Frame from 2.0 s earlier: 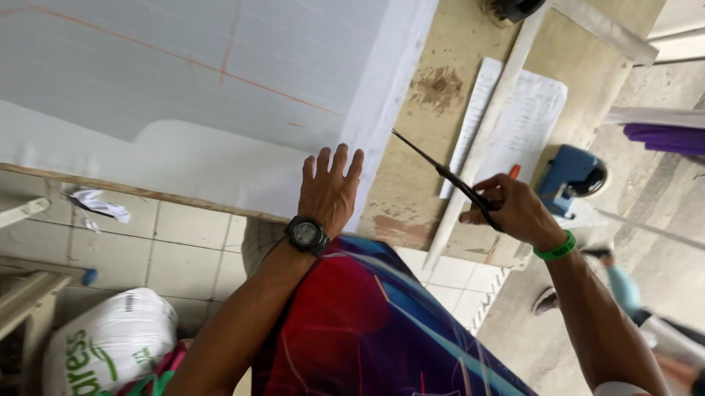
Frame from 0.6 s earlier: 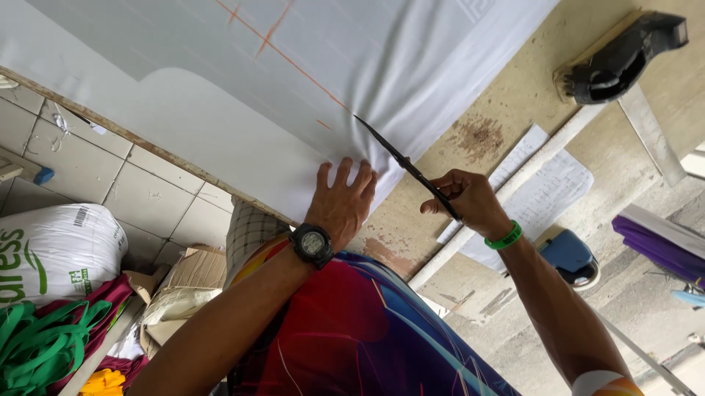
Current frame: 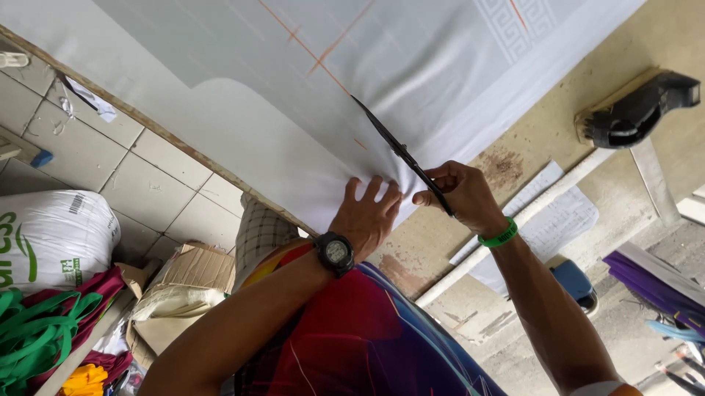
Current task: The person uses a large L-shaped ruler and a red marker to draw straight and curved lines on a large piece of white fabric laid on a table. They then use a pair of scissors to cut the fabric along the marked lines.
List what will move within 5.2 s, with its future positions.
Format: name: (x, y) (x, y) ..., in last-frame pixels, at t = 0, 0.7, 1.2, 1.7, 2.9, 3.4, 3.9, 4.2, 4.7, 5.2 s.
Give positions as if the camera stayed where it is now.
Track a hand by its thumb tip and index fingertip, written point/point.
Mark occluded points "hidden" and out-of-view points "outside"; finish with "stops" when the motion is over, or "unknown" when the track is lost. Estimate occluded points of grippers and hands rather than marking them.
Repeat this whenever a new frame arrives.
black tailor's scissors: (403, 154) (357, 107) (332, 76) (304, 41) outside outside outside outside outside (140, 48)
left hand: (383, 214)/(398, 195) (381, 215)/(395, 199) (377, 215)/(388, 207) (383, 212)/(388, 215) (388, 206)/(387, 200) (231, 38)/(203, 4) (194, 35)/(193, 9) (197, 31)/(195, 4) (209, 24)/outside outside
right hand: (415, 200)/(426, 177) (365, 159)/(380, 139) (343, 129)/(362, 103) (314, 94)/(331, 72) outside outside outside outside outside (117, 85)/(169, 98)

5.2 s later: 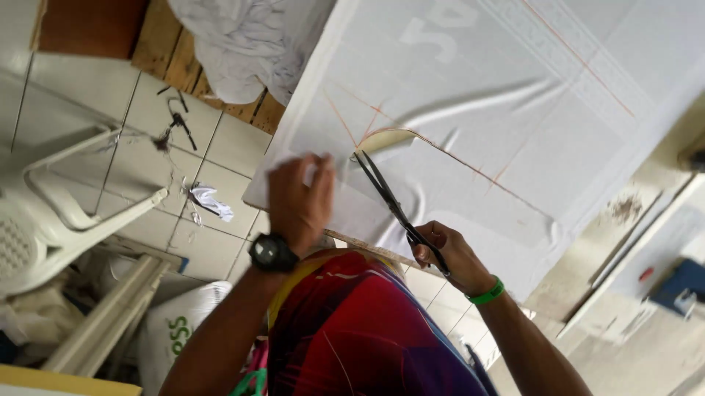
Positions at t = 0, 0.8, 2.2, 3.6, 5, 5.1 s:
black tailor's scissors: (398, 211) (377, 169) (361, 148) outside (491, 234) (491, 222)
narrow white fabric offcut: (463, 225) (463, 225) (441, 212) (672, 357) hidden hidden
left hand: (338, 174)/(336, 161) (334, 150)/(318, 118) (329, 151)/(324, 138) outside (485, 176)/(518, 150) (486, 176)/(519, 150)
right hand: (412, 246)/(411, 234) (374, 215)/(388, 199) (369, 208)/(384, 184) outside (484, 257)/(472, 253) (483, 244)/(470, 240)

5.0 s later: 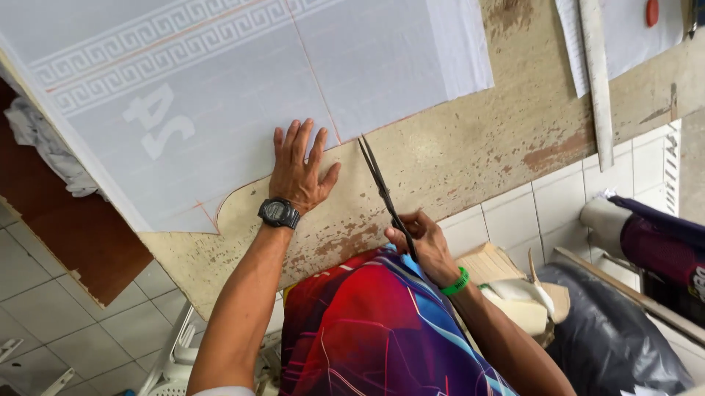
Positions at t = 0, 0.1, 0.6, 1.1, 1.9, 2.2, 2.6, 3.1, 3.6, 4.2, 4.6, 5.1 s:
black tailor's scissors: (387, 197) (374, 190) (359, 180) (351, 163) (340, 136) (334, 116) (326, 102) (310, 66) (297, 32) outside outside outside
left hand: (339, 160)/(325, 128) (339, 159)/(325, 127) (338, 159)/(327, 133) (336, 158)/(327, 134) (336, 159)/(326, 137) (335, 157)/(326, 139) (334, 157)/(326, 137) (332, 159)/(325, 139) (333, 159)/(325, 139) (332, 158)/(325, 138) (339, 152)/(334, 127) (351, 132)/(353, 91)
right hand: (383, 230)/(394, 219) (370, 223)/(381, 213) (351, 213)/(368, 208) (344, 196)/(362, 194) (332, 168)/(353, 168) (324, 151)/(348, 152) (315, 135)/(340, 137) (299, 97)/(327, 108) (287, 60)/(317, 72) outside/(300, 21) outside outside

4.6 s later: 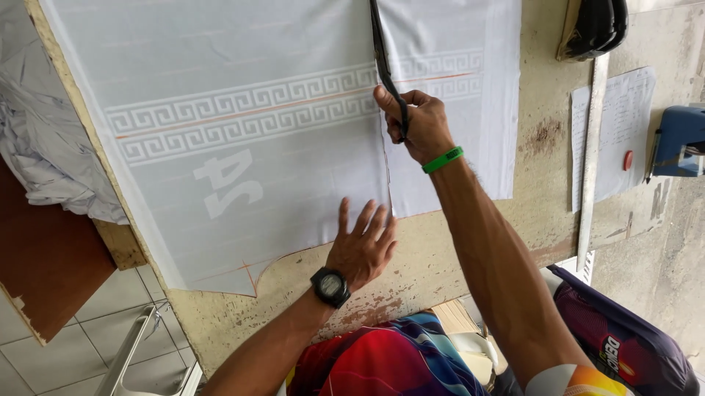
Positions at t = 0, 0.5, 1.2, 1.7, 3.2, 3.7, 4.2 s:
black tailor's scissors: (382, 61) (372, 16) outside outside hidden (457, 165) (580, 226)
wide white fabric offcut: hidden hidden hidden hidden (470, 41) (443, 69) (536, 177)
left hand: (394, 241)/(395, 220) (407, 225)/(412, 188) (407, 225)/(413, 189) (407, 224)/(412, 188) (411, 217)/(413, 184) (412, 222)/(421, 169) (497, 206)/(481, 160)
right hand: (374, 87)/(390, 107) (363, 39)/(382, 72) outside/(374, 5) outside unknown

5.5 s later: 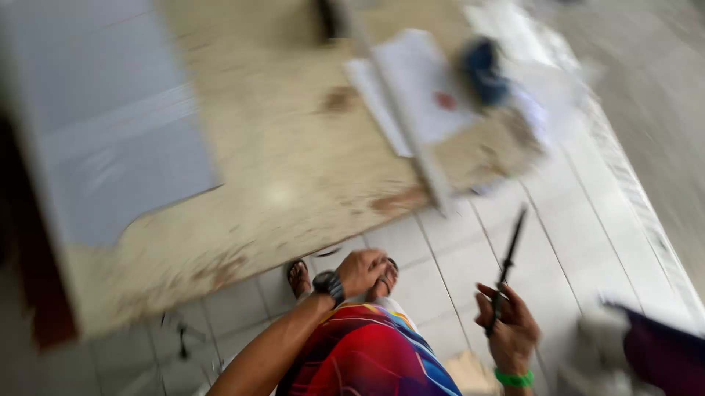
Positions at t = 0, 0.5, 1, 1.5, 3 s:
black tailor's scissors: (506, 270) (264, 220) (218, 211) (109, 302) (93, 301)
left hand: (382, 263)/(379, 268) (165, 311)/(169, 308) (82, 274)/(73, 264) (22, 261)/(23, 247) (68, 244)/(70, 243)
right hand: (478, 298)/(495, 286) (265, 255)/(281, 232) (219, 246)/(232, 229) (89, 338)/(132, 316) (75, 334)/(102, 329)

